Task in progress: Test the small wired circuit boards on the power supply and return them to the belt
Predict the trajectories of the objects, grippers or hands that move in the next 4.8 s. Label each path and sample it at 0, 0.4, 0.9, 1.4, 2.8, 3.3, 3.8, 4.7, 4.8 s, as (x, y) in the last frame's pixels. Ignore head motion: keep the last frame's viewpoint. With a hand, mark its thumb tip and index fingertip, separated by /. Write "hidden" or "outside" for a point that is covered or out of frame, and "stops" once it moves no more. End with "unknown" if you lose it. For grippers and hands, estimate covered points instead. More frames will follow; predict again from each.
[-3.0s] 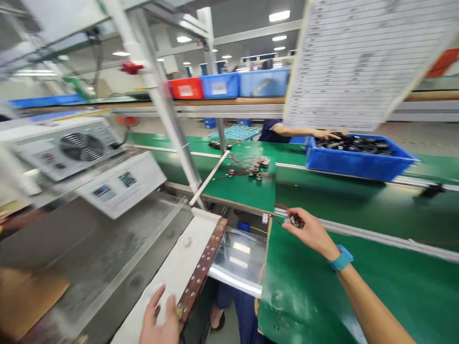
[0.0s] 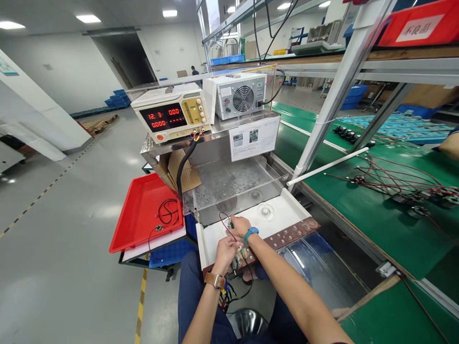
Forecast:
small round circuit board with red wire: hidden hidden hidden hidden outside outside outside (227, 228) (228, 228)
right hand: (228, 229)/(232, 222) (228, 229)/(232, 222) (228, 229)/(232, 222) (228, 230)/(231, 222) outside outside outside (233, 230)/(227, 226) (233, 230)/(227, 226)

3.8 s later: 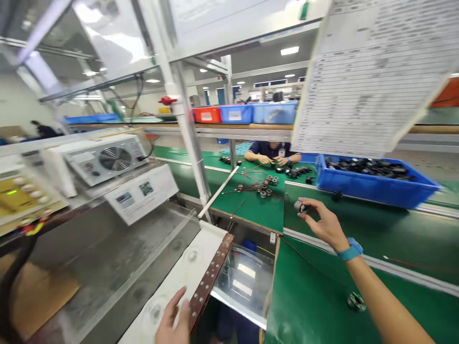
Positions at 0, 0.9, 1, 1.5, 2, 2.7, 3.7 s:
small round circuit board with red wire: (301, 206) (131, 332) (132, 332) (141, 321) (143, 322) (144, 321) (142, 325)
right hand: (301, 214)/(301, 205) (157, 320)/(146, 322) stops

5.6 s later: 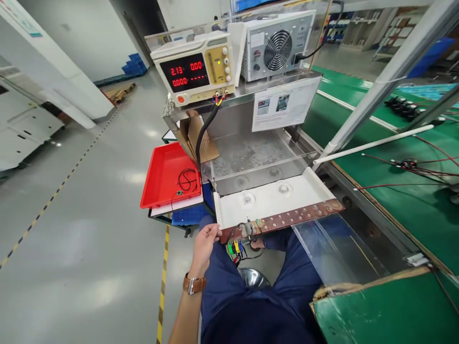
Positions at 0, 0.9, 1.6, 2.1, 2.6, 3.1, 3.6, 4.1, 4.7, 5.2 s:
small round circuit board with red wire: hidden hidden hidden (284, 262) (260, 204) (242, 197) (245, 195) stops
red and black test clip leads: (236, 260) (227, 254) (235, 261) stops
left hand: (218, 225)/(220, 226) (226, 249)/(231, 245) (224, 264)/(231, 261) (246, 273)/(252, 265) (276, 275)/(283, 284) (256, 257)/(263, 268) (250, 210)/(253, 215) stops

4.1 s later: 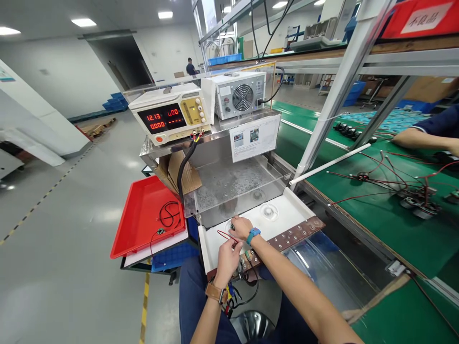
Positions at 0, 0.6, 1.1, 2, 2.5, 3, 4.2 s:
right hand: (231, 229)/(232, 225) (232, 230)/(233, 227) (239, 222)/(232, 219) (233, 232)/(234, 225) stops

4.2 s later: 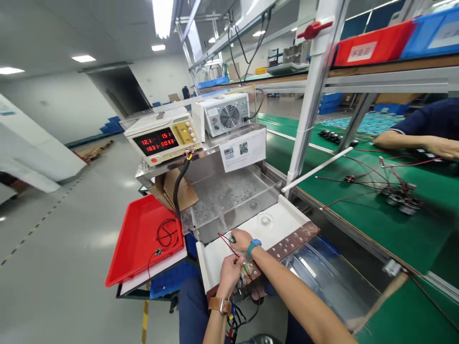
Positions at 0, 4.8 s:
right hand: (234, 244)/(233, 239) outside

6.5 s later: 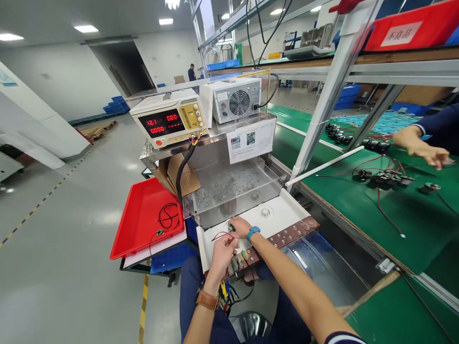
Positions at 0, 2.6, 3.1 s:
small round circuit board with red wire: (232, 227) (400, 192) (390, 178)
right hand: (231, 233)/(229, 227) (397, 197)/(407, 191) outside

